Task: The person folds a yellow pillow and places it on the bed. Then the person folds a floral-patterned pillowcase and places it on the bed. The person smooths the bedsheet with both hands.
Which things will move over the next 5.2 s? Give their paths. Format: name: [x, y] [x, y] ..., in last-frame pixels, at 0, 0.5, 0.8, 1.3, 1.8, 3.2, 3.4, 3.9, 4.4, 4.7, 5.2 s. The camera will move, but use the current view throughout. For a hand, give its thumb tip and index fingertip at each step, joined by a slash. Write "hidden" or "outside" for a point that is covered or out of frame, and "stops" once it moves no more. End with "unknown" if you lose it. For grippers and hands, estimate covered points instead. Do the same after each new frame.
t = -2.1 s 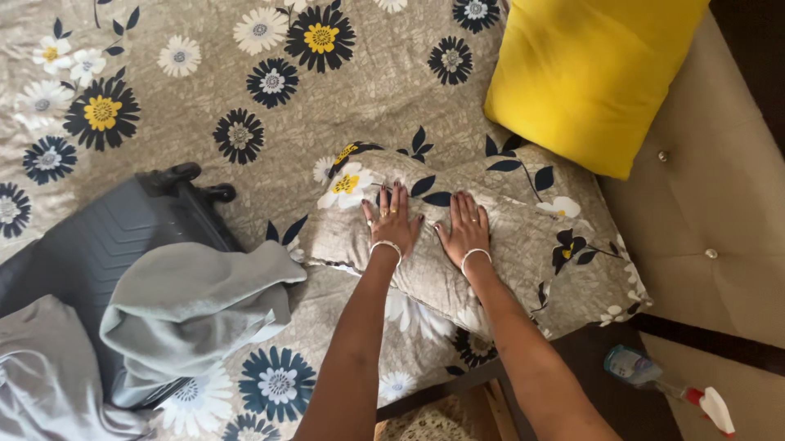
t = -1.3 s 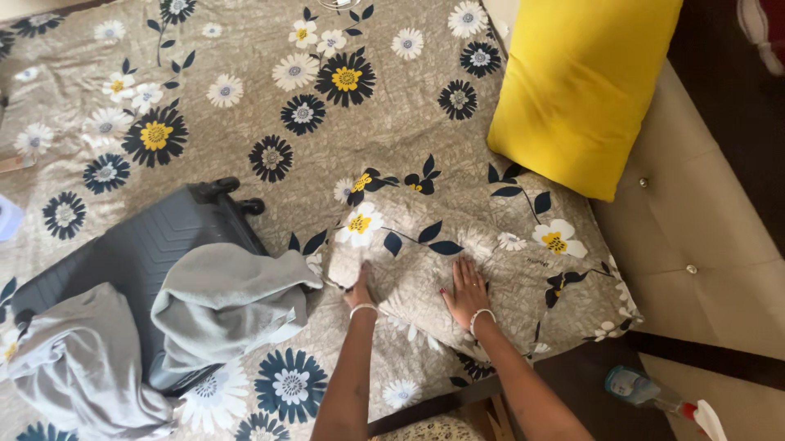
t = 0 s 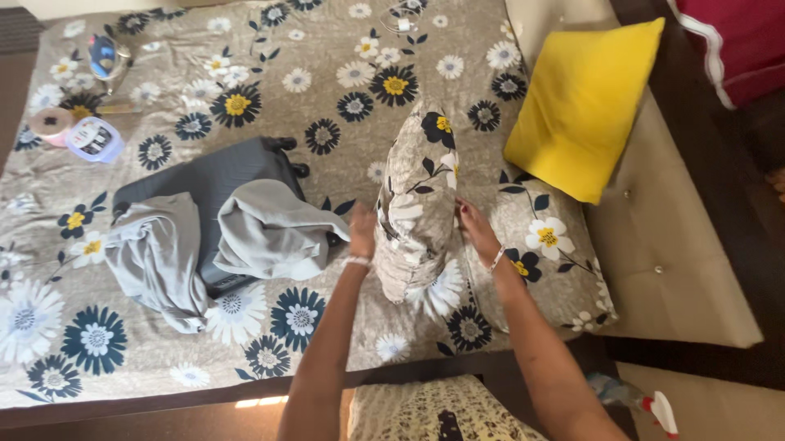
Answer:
beige floral pillow: [418, 202] [420, 222] [413, 216] [404, 216] [430, 227] [432, 242] [432, 236] [419, 252] [444, 264] [446, 268] [447, 254]
left hand: [372, 215]/[369, 201] [372, 232]/[380, 231] [396, 217]/[390, 222] [392, 205]/[384, 210] [382, 161]/[382, 168] [428, 243]/[414, 240] [417, 238]/[405, 240] [401, 236]/[396, 238] [387, 220]/[379, 208] [431, 268]/[405, 232] [440, 260]/[414, 249]
right hand: [464, 210]/[457, 200] [470, 224]/[458, 214] [438, 218]/[437, 215] [456, 212]/[452, 210] [489, 157]/[487, 169] [458, 230]/[476, 234] [457, 224]/[465, 237] [458, 238]/[460, 245] [497, 228]/[480, 225] [500, 253]/[483, 244] [471, 265]/[494, 247]

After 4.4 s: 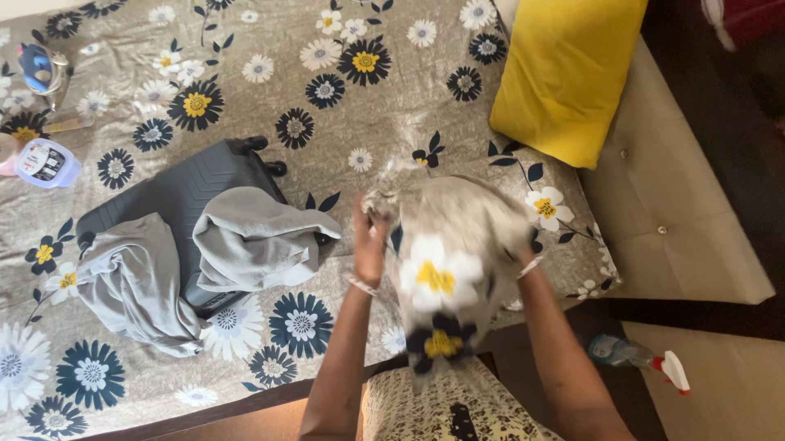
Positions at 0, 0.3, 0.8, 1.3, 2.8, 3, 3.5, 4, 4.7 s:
beige floral pillow: [448, 257] [450, 261] [449, 246] [461, 246] [431, 208] [424, 215] [420, 223] [423, 219] [419, 203]
left hand: [383, 220]/[374, 206] [435, 268]/[403, 231] [443, 255]/[415, 245] [455, 254]/[438, 243] [420, 241]/[409, 195] [408, 274]/[405, 224] [408, 274]/[404, 225] [393, 218]/[400, 170] [391, 201]/[405, 151]
right hand: [499, 214]/[481, 211] [504, 238]/[486, 229] [475, 256]/[497, 234] [498, 250]/[506, 234] [440, 229]/[449, 192] [433, 267]/[445, 236] [431, 271]/[443, 233] [449, 224]/[464, 192] [434, 213]/[450, 178]

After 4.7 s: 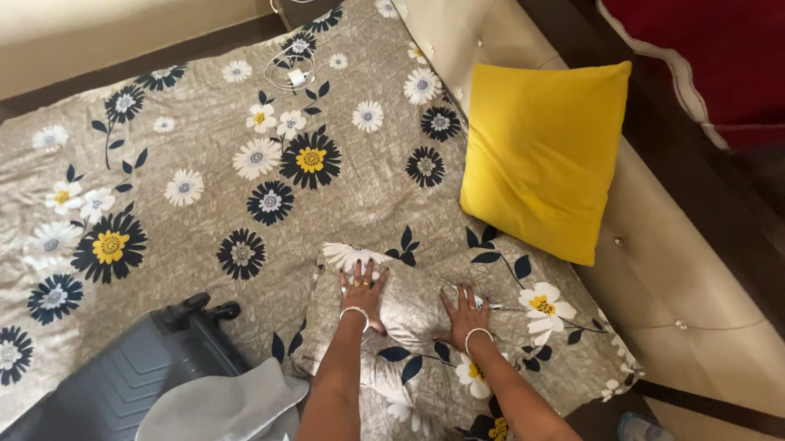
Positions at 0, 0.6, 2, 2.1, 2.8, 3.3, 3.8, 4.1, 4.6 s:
beige floral pillow: [415, 331] [418, 339] [430, 360] [424, 372] [415, 361] [413, 332] [435, 381] [466, 363] [456, 366]
left hand: [380, 335]/[386, 268] [382, 334]/[378, 278] [391, 404]/[385, 333] [391, 426]/[386, 355] [386, 404]/[381, 345] [386, 355]/[375, 311] [371, 383]/[381, 362] [396, 419]/[400, 395] [400, 364]/[391, 307]
right hand: [435, 341]/[443, 292] [436, 344]/[451, 291] [465, 397]/[465, 325] [461, 410]/[459, 346] [442, 385]/[445, 336] [439, 341]/[441, 297] [497, 363]/[489, 334] [541, 403]/[532, 396] [487, 366]/[479, 305]

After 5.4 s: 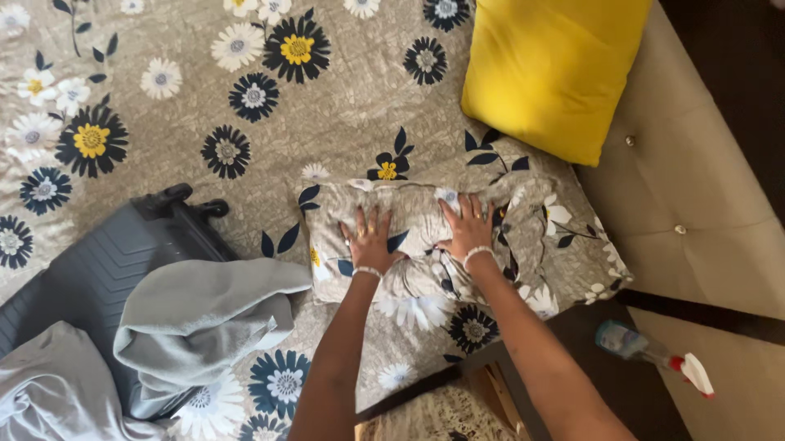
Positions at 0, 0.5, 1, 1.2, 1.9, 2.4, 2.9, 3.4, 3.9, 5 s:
beige floral pillow: [427, 239] [427, 230] [431, 269] [431, 278] [431, 253] [435, 265] [425, 248] [431, 287] [437, 298] [440, 265]
left hand: [405, 259]/[387, 211] [402, 240]/[388, 194] [395, 278]/[397, 264] [396, 302]/[396, 283] [397, 317]/[396, 286] [402, 286]/[383, 230] [400, 265]/[385, 215] [393, 320]/[385, 270] [382, 332]/[387, 319] [406, 289]/[397, 231]
right hand: [438, 250]/[444, 205] [436, 228]/[440, 185] [454, 296]/[456, 266] [469, 301]/[464, 279] [481, 310]/[476, 279] [461, 286]/[470, 225] [446, 260]/[456, 206] [455, 320]/[456, 270] [479, 342]/[470, 318] [481, 274]/[479, 227]

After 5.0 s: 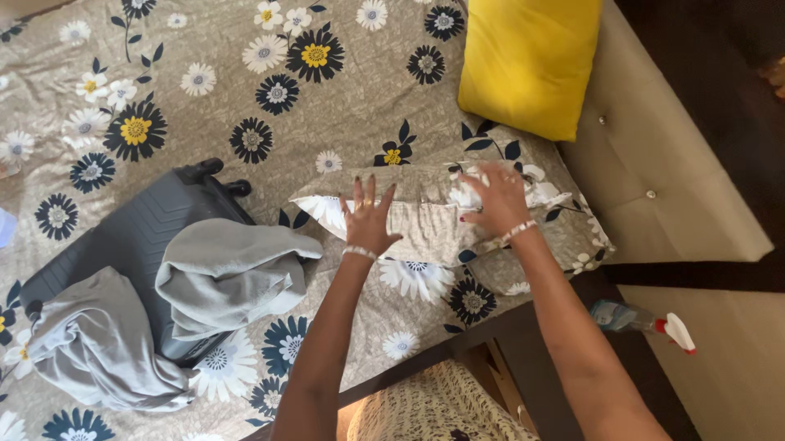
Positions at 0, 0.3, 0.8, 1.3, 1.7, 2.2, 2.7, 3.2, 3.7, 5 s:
beige floral pillow: [429, 214] [423, 224] [417, 196] [420, 219] [421, 231] [412, 237] [400, 239] [405, 249] [400, 250] [357, 308]
left hand: [400, 239]/[391, 185] [408, 275]/[399, 222] [401, 220]/[388, 167] [408, 257]/[393, 214] [413, 295]/[392, 249] [452, 324]/[429, 281] [391, 391]/[327, 343] [364, 282]/[339, 256] [319, 278]/[306, 260] [230, 254]/[227, 234]
right hand: [465, 220]/[462, 179] [452, 270]/[453, 216] [437, 202]/[435, 155] [444, 242]/[444, 203] [476, 270]/[468, 229] [484, 241]/[494, 214] [488, 151]/[478, 155] [469, 212]/[462, 218] [468, 201]/[488, 179] [443, 164]/[440, 184]

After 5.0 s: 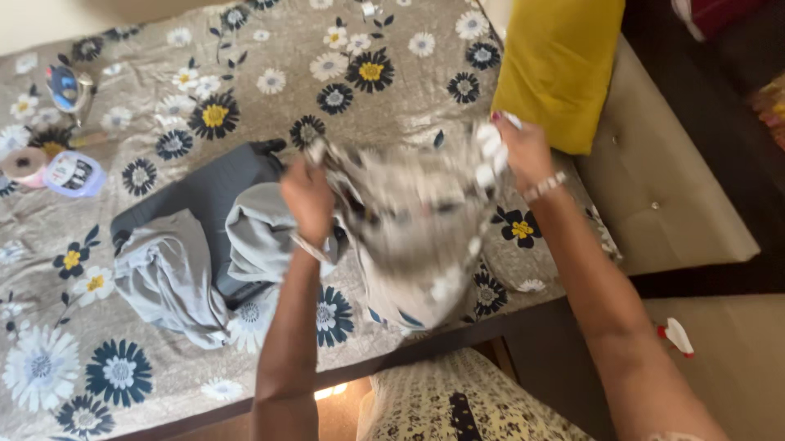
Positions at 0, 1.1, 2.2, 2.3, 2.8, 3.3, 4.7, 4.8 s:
beige floral pillow: [411, 227] [421, 187] [420, 199] [420, 199] [420, 199] [420, 199] [420, 199] [415, 208]
left hand: [323, 163]/[324, 146] [418, 207]/[395, 174] [442, 231]/[420, 202] [444, 239]/[419, 212] [446, 238]/[423, 214] [444, 232]/[423, 210] [403, 276]/[365, 266] [409, 280]/[374, 268]
right hand: [498, 120]/[492, 138] [433, 169]/[439, 146] [374, 160]/[374, 133] [371, 169]/[376, 150] [362, 147]/[367, 138] [414, 122]/[418, 104] [468, 233]/[487, 220] [478, 255]/[496, 259]

